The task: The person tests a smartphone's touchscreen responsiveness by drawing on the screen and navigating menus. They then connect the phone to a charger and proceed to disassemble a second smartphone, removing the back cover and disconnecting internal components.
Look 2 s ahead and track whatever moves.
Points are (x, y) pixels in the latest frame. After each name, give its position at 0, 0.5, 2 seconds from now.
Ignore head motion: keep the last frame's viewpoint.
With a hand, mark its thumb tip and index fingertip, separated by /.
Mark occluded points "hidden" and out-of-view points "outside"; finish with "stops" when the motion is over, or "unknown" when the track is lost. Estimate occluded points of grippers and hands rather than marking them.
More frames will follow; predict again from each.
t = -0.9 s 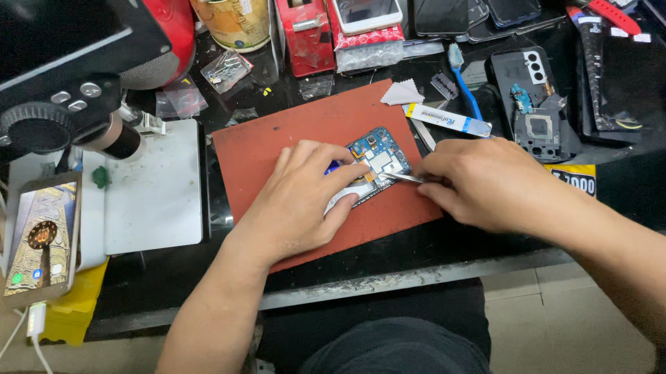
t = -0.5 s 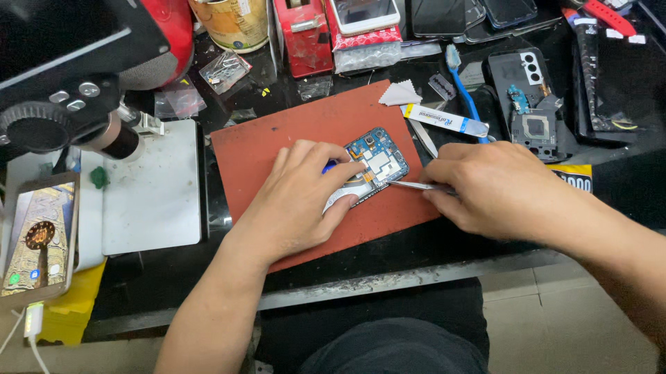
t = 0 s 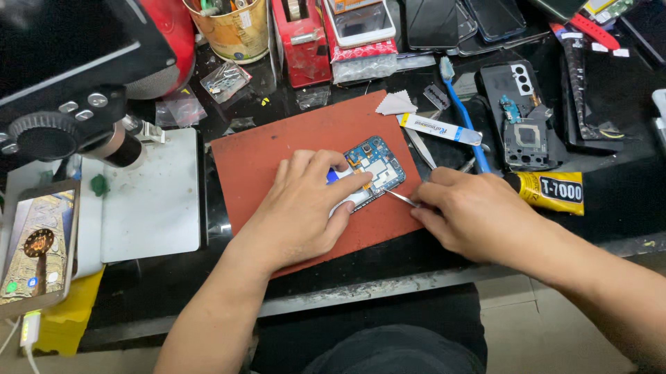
metal tweezers: (406, 201) (406, 201) (431, 178)
right hand: (417, 212)/(420, 203) (413, 213)/(416, 203) (445, 188)/(457, 184)

